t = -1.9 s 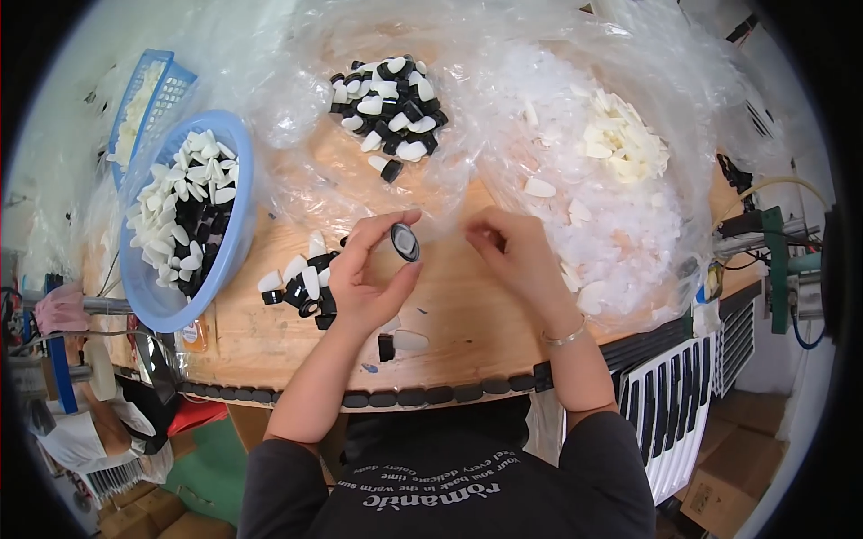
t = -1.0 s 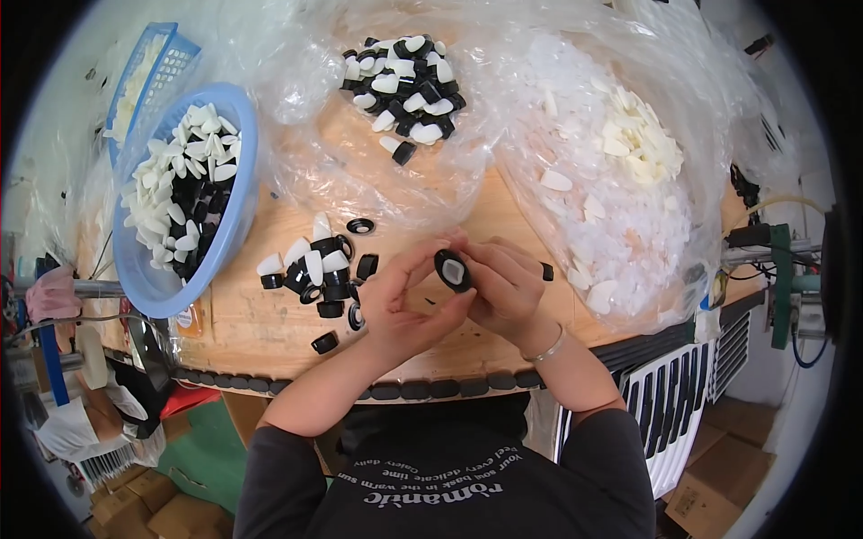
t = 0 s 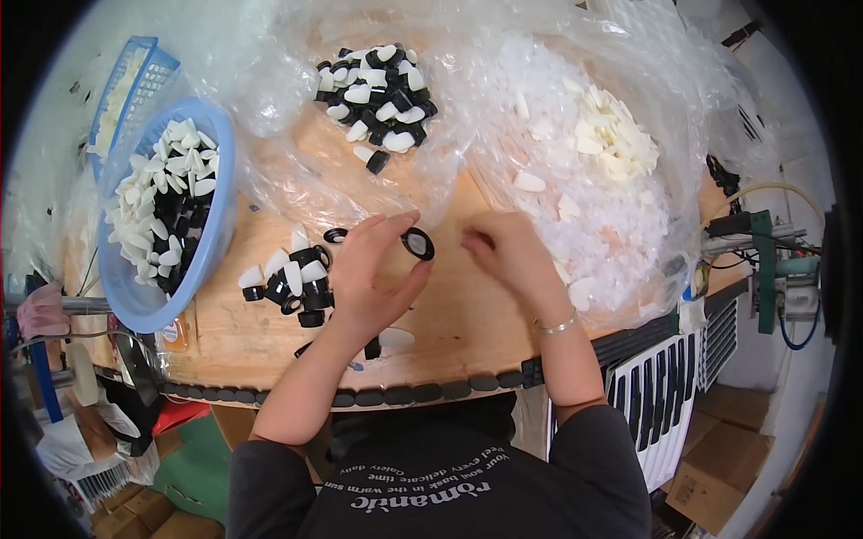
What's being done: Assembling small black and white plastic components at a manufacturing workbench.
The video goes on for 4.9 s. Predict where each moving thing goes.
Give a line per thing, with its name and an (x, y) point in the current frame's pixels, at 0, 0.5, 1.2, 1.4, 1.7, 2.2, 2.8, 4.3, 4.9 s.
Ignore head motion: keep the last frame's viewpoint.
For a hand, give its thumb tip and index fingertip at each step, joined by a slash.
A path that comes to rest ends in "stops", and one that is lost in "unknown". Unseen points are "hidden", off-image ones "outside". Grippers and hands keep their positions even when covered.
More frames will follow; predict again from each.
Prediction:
black oval ring with white tip: (418, 244) (429, 246) (432, 253) (431, 254) (434, 257) (429, 259) (396, 227) (430, 264) (426, 228)
left hand: (414, 256)/(407, 216) (422, 258)/(425, 225) (431, 269)/(432, 234) (426, 267)/(432, 230) (431, 268)/(435, 234) (429, 264)/(433, 234) (400, 244)/(395, 206) (425, 272)/(433, 236) (395, 237)/(392, 218)
right hand: (467, 243)/(470, 235) (450, 252)/(452, 249) (439, 268)/(440, 248) (439, 257)/(439, 232) (434, 261)/(427, 246) (425, 259)/(419, 246) (528, 140)/(529, 137) (428, 259)/(422, 233) (435, 226)/(428, 216)

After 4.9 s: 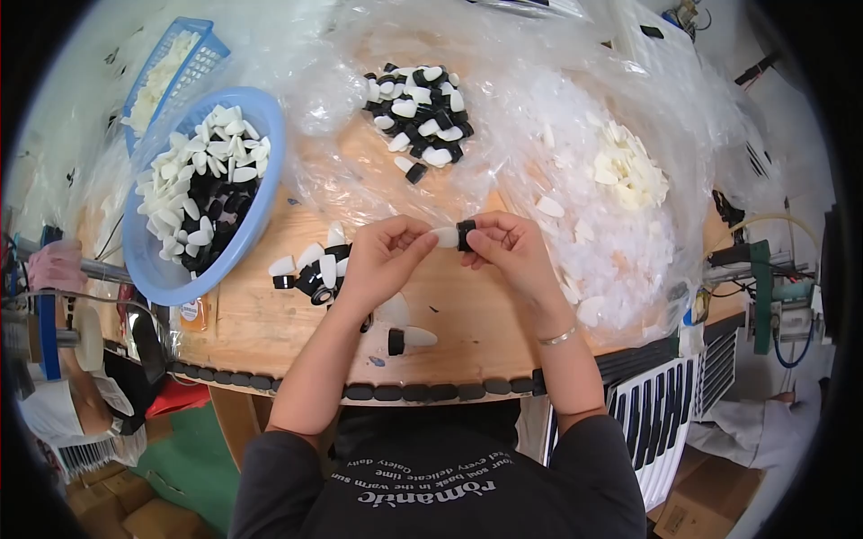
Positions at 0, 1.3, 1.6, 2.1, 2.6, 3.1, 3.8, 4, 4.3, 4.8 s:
black oval plastic ring: hidden (416, 266) (428, 262) (427, 252) (432, 254) (450, 236) (455, 230) (449, 241) stops
white tapered plastic tip: (419, 337) (419, 337) (427, 338) (449, 247) (447, 254) (470, 238) (452, 233) (458, 239) stops
left hand: (431, 241)/(429, 224) (404, 270)/(419, 257) (423, 272)/(430, 254) (423, 268)/(424, 246) (429, 267)/(434, 244) (430, 248)/(431, 234) (430, 237)/(431, 232) (431, 241)/(436, 241) (436, 246)/(437, 241) (439, 249)/(443, 239)
right hand: (469, 234)/(462, 225) (442, 359)/(439, 327) (429, 343)/(431, 323) (451, 252)/(450, 238) (448, 257)/(447, 246) (452, 250)/(443, 234) (459, 246)/(492, 202) (452, 255)/(486, 208) (455, 253)/(490, 216) (455, 254)/(475, 234)

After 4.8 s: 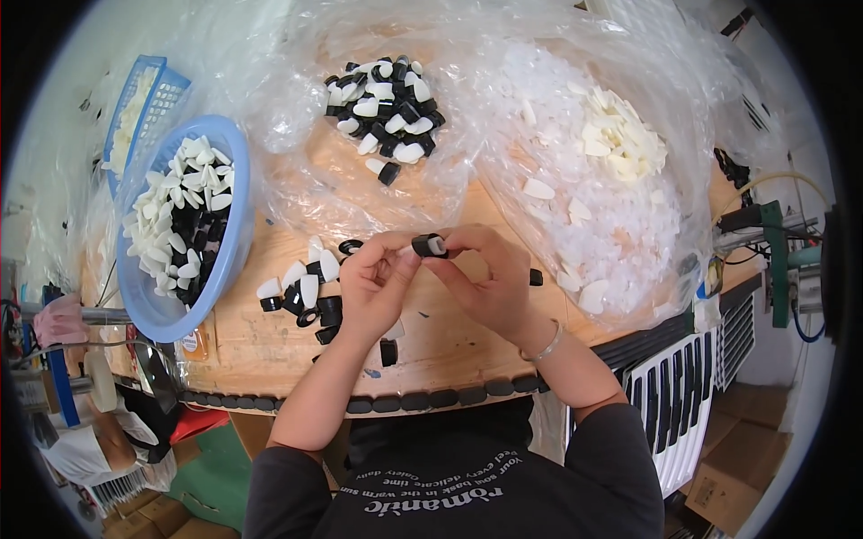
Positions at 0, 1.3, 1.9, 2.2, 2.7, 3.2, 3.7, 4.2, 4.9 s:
black oval plastic ring: (427, 245) (426, 255) (428, 252) (405, 244) (401, 237) (409, 240) (423, 254) (427, 258) (407, 242)
white tapered plastic tip: (427, 247) (427, 255) (431, 252) (406, 243) (400, 237) (410, 240) (423, 254) (427, 256) (408, 242)
left hand: (416, 255)/(419, 244) (416, 268)/(423, 254) (423, 265)/(419, 230) (417, 259)/(400, 225) (406, 258)/(395, 221) (415, 259)/(401, 223) (428, 267)/(413, 236) (431, 268)/(418, 235) (412, 258)/(399, 220)
right hand: (432, 259)/(449, 236) (429, 271)/(437, 255) (428, 264)/(440, 237) (429, 263)/(439, 234) (549, 169)/(544, 165) (512, 188)/(507, 176) (444, 254)/(452, 251) (439, 255)/(434, 234) (469, 203)/(461, 202)

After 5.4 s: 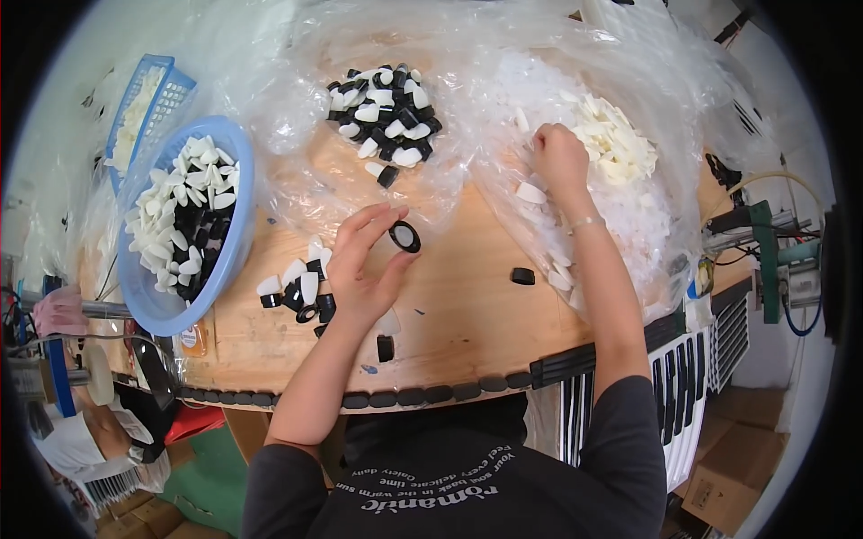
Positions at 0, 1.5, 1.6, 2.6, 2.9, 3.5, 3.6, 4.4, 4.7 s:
black oval plastic ring: (405, 236) (441, 233) (442, 232) (413, 70) stops
white tapered plastic tip: (403, 236) (422, 240) (422, 239) (407, 56) stops
black oval plastic ring: hidden hidden hidden (381, 254) (410, 262) (413, 265) (413, 265) (417, 264) (410, 260)
white tapered plastic tip: (327, 263) (327, 263) (327, 263) hidden hidden (322, 265) (322, 267) (410, 241) (425, 253)
left hand: (405, 250)/(396, 213) (404, 244)/(403, 237) (400, 243)/(401, 242) (372, 265)/(371, 245) (401, 276)/(408, 254) (321, 272)/(311, 254) (321, 276)/(310, 260) (401, 253)/(403, 230) (407, 264)/(401, 246)
right hand: (535, 143)/(535, 142) (438, 237)/(433, 223) (438, 237)/(434, 223) (466, 208)/(466, 193) (419, 272)/(410, 242) (415, 284)/(413, 257) (412, 282)/(412, 256) (418, 255)/(410, 220) (448, 234)/(438, 217)

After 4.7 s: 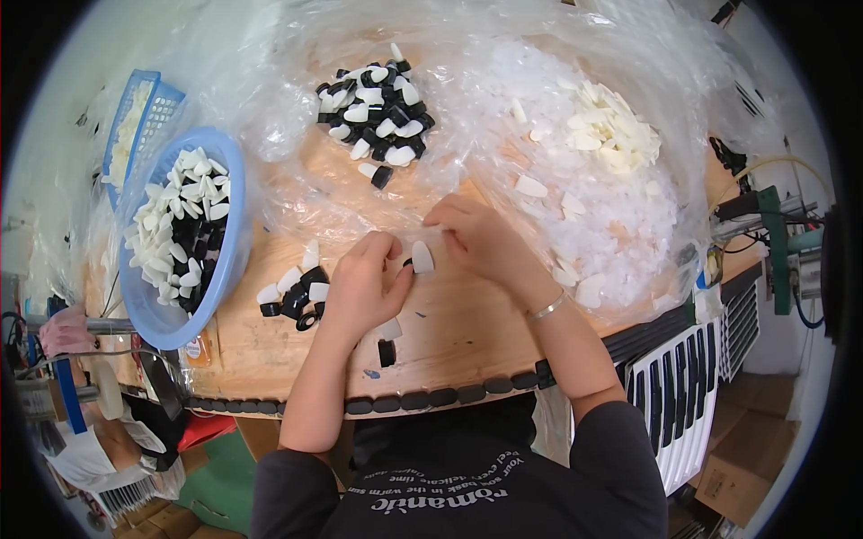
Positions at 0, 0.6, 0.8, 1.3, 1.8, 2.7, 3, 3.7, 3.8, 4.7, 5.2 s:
black oval plastic ring: (407, 264) (401, 261) (402, 252) (401, 250) (398, 252) (413, 226) (413, 239) (439, 218) (439, 219) (425, 242) (412, 249)
white tapered plastic tip: (422, 256) (415, 262) (417, 249) (411, 255) (414, 252) (434, 223) (434, 240) (429, 222) (430, 225) (433, 241) (422, 250)
left hand: (404, 267)/(397, 250) (416, 272)/(403, 255) (411, 266)/(400, 243) (406, 262)/(398, 241) (405, 263)/(396, 240) (405, 249)/(398, 230) (399, 251)/(400, 238) (413, 236)/(406, 233) (416, 233)/(409, 229) (413, 254)/(414, 248) (403, 263)/(401, 254)
right hand: (446, 234)/(434, 217) (425, 271)/(418, 260) (426, 260)/(419, 248) (428, 256)/(424, 247) (421, 260)/(412, 249) (419, 240)/(412, 229) (421, 250)/(415, 234) (447, 227)/(456, 191) (446, 226)/(457, 190) (429, 258)/(443, 222) (415, 270)/(429, 228)

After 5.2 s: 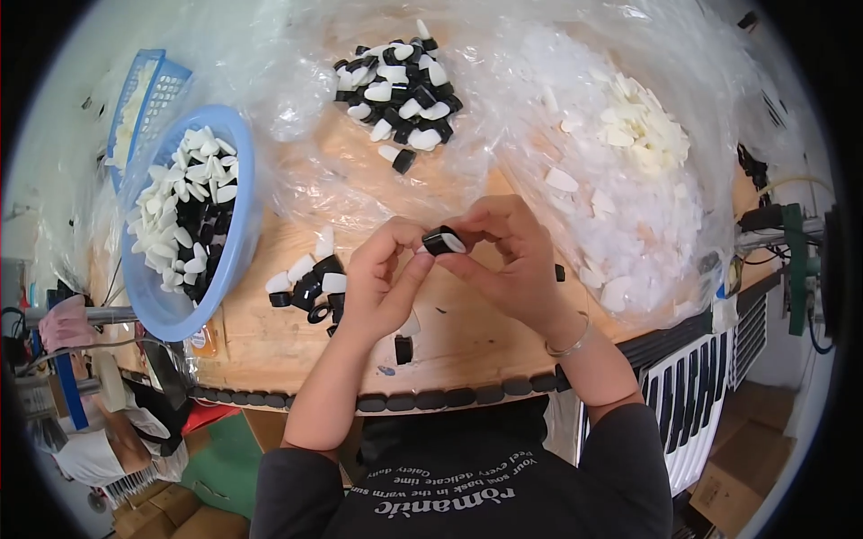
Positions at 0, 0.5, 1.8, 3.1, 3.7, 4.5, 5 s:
white tapered plastic tip: (452, 243) (447, 242) (437, 244) (445, 248) (437, 238) (430, 245) (447, 244)
left hand: (429, 255)/(428, 246) (425, 255)/(422, 244) (415, 245)/(419, 233) (439, 261)/(438, 222) (434, 253)/(429, 213) (434, 250)/(432, 238) (429, 254)/(433, 243)
right hand: (443, 264)/(461, 219) (445, 262)/(466, 224) (449, 245)/(451, 242) (459, 244)/(459, 235) (447, 257)/(448, 244) (447, 256)/(454, 238) (448, 265)/(453, 250)

